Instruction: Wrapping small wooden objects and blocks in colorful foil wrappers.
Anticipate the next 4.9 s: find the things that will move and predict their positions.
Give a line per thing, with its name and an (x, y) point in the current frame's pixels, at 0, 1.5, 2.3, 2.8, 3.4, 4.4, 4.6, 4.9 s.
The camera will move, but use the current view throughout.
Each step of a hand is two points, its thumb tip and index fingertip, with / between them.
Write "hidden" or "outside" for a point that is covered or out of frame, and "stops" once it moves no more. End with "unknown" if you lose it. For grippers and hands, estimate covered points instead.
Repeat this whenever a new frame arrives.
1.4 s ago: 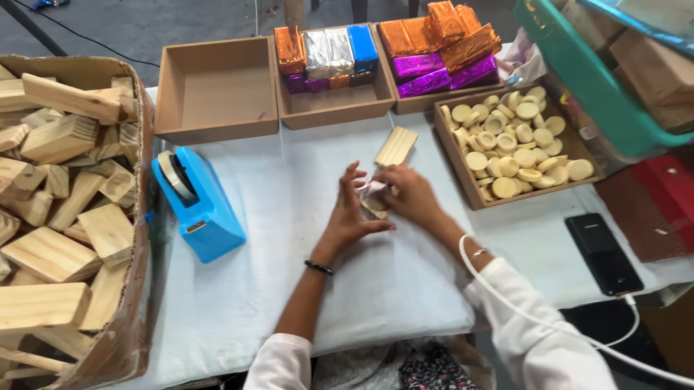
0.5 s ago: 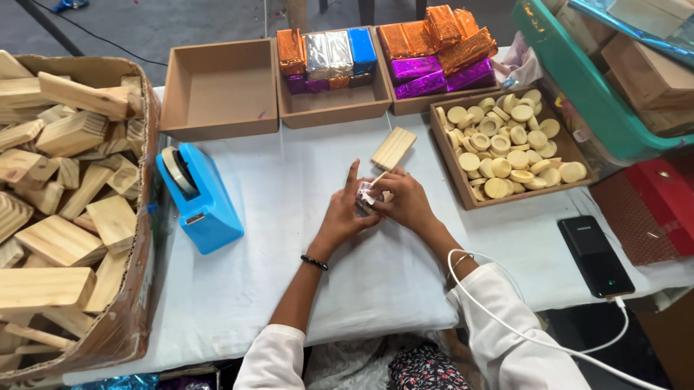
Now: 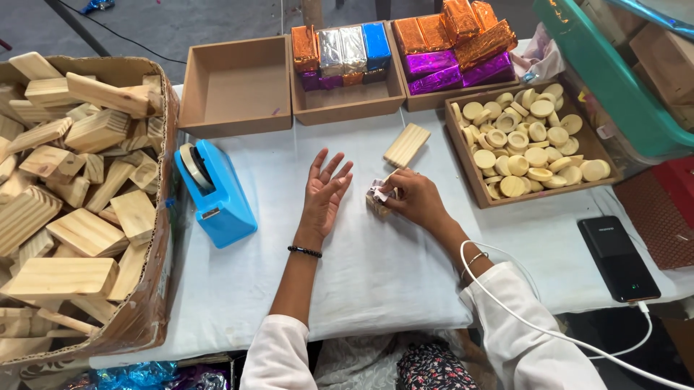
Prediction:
wooden two-well box with swivel lid: (390, 182) (388, 185) (392, 177) (385, 166) (376, 178) stops
small pale pink wiping cloth: (378, 193) (378, 197) (380, 198) (376, 179) (371, 190) (375, 171) (371, 172) (365, 188)
left hand: (343, 180)/(327, 149) (344, 192)/(334, 153) (397, 216)/(358, 155) (390, 201)/(354, 156) (386, 209)/(349, 154) stops
right hand: (384, 200)/(387, 192) (383, 203)/(385, 192) (392, 202)/(383, 198) (378, 184)/(383, 188) (387, 206)/(380, 194) (379, 193)/(384, 189) (381, 194)/(387, 192) (377, 202)/(367, 190)

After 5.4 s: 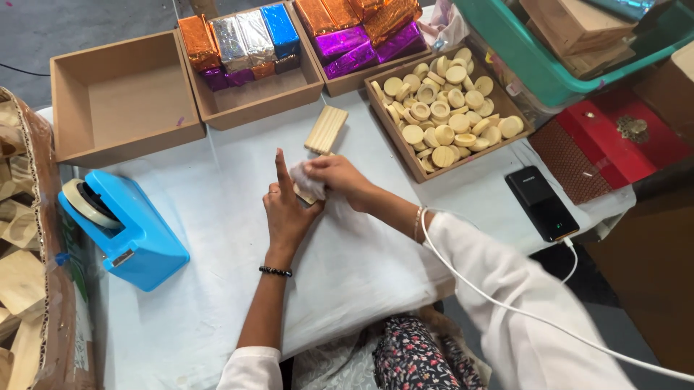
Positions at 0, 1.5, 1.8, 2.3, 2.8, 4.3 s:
wooden two-well box with swivel lid: (316, 173) (319, 182) (326, 180) (332, 172) (313, 173) (314, 175)
small pale pink wiping cloth: (307, 178) (317, 150) (332, 127) (341, 149) (365, 127) (329, 151)
left hand: (326, 203)/(275, 154) (325, 206)/(284, 159) (327, 207)/(286, 156) (322, 203)/(319, 182) (280, 184)/(279, 180) (309, 204)/(289, 164)
right hand: (305, 173)/(302, 177) (319, 160)/(314, 136) (316, 160)/(334, 115) (351, 161)/(340, 143) (371, 126)/(366, 115) (339, 162)/(332, 143)

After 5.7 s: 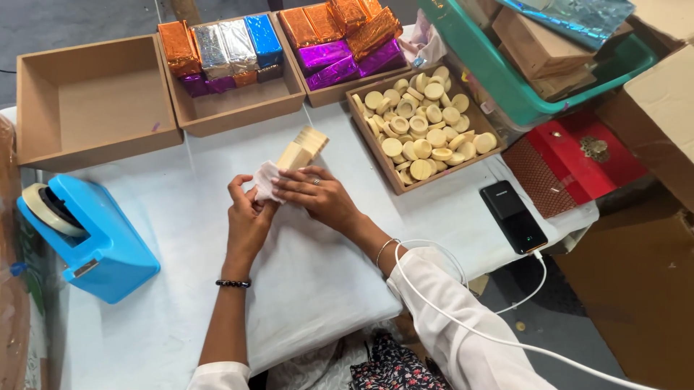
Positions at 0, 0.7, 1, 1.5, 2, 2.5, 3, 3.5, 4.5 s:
wooden two-well box with swivel lid: (290, 164) (300, 181) (285, 179) (287, 181) (284, 163) (282, 166) (294, 174) (284, 166) (290, 155)
small pale pink wiping cloth: (268, 181) (274, 183) (283, 166) (287, 170) (285, 197) (300, 165) (287, 181) (268, 164) (286, 147)
left hand: (278, 196)/(250, 179) (293, 212)/(260, 184) (270, 202)/(247, 174) (281, 198)/(266, 182) (272, 188)/(259, 166) (268, 189)/(265, 172) (290, 198)/(263, 166) (284, 193)/(263, 169) (267, 177)/(267, 160)
right hand: (294, 197)/(275, 191) (288, 204)/(273, 174) (296, 196)/(286, 161) (305, 190)/(293, 183) (284, 202)/(294, 196) (317, 170)/(302, 154) (288, 185)/(279, 173) (286, 181)/(266, 171) (293, 165)/(275, 154)

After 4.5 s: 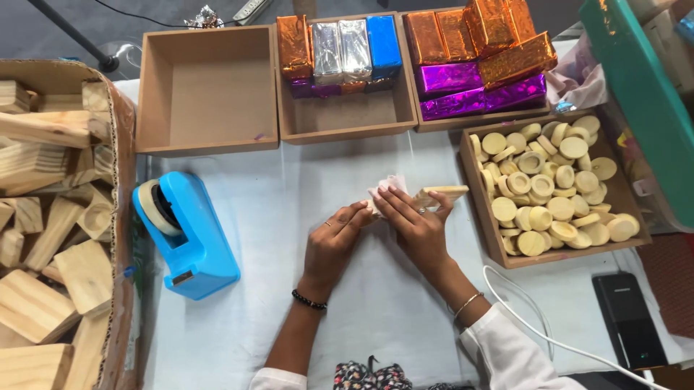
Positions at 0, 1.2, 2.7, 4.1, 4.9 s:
wooden two-well box with swivel lid: (393, 204) (366, 194) (349, 184) stops
small pale pink wiping cloth: (389, 191) (378, 197) (365, 239) hidden (360, 243)
left hand: (362, 222)/(368, 208) (356, 218)/(346, 214) (573, 170)/(565, 150) (587, 132)/(588, 130) (230, 238)/(226, 228)
right hand: (391, 211)/(376, 197) (388, 223)/(366, 212) (369, 246)/(364, 235) unknown

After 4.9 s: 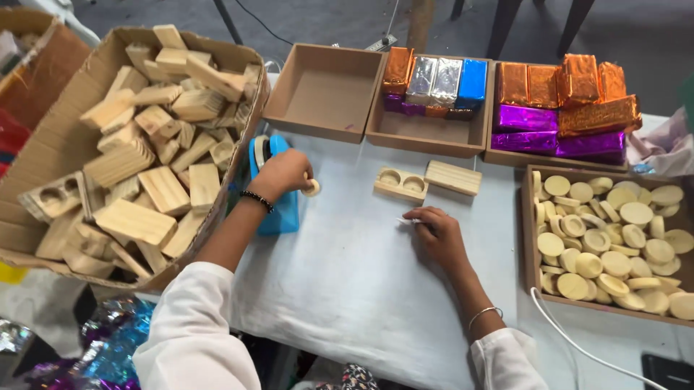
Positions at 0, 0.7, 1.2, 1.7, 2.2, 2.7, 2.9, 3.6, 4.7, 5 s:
wooden two-well box with swivel lid: (412, 184) (412, 184) (420, 192) (431, 195) (433, 196) (439, 200) (444, 204) (444, 199) (440, 205) (448, 205)
small pale pink wiping cloth: (409, 221) (416, 209) (425, 192) (429, 198) (443, 201) (442, 212) (443, 218) (429, 217) (482, 196) (518, 201)
left hand: (308, 186)/(307, 179) (378, 196)/(372, 155) (404, 217)/(398, 182) (402, 212)/(408, 177) (397, 205)/(419, 183) (407, 211)/(422, 194) (403, 218)/(427, 203) (422, 231)/(430, 200) (413, 213)/(424, 207) (424, 216)/(428, 206)
right hand: (420, 226)/(408, 217) (431, 214)/(419, 204) (432, 202)/(435, 193) (422, 210)/(431, 192) (440, 207)/(441, 196) (440, 220)/(448, 206) (440, 219)/(437, 224) (424, 225)/(428, 214) (473, 209)/(477, 195) (509, 208)/(516, 196)

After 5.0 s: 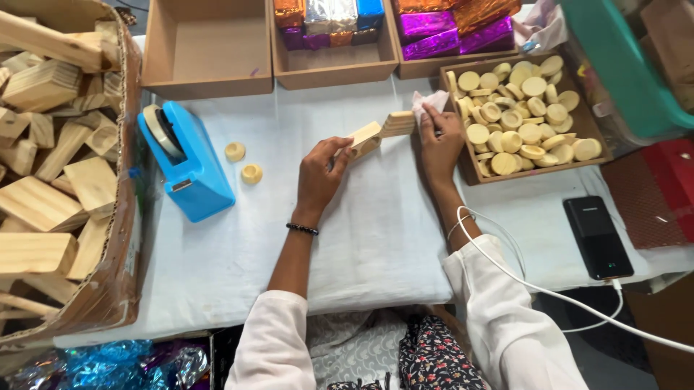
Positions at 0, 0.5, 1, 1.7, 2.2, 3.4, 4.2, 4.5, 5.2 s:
wooden two-well box with swivel lid: (372, 135) (359, 139) (357, 140) (364, 139) (364, 139) (359, 149) (355, 147) (345, 139) (356, 151)
small pale pink wiping cloth: (429, 105) (425, 110) (409, 116) (395, 118) (403, 111) (380, 119) (369, 132) stops
left hand: (352, 148)/(353, 138) (332, 144)/(340, 136) (335, 144)/(337, 137) (349, 154)/(354, 144) (349, 153)/(353, 147) (358, 157)/(349, 135) (361, 160)/(349, 155) (352, 154)/(344, 151) (366, 165)/(353, 156)
right hand: (424, 114)/(426, 101) (420, 117)/(424, 104) (401, 123)/(407, 109) (383, 132)/(390, 120) (408, 114)/(407, 108) (381, 135)/(384, 106) (377, 135)/(370, 124) (372, 138)/(371, 127) (367, 152)/(375, 129)

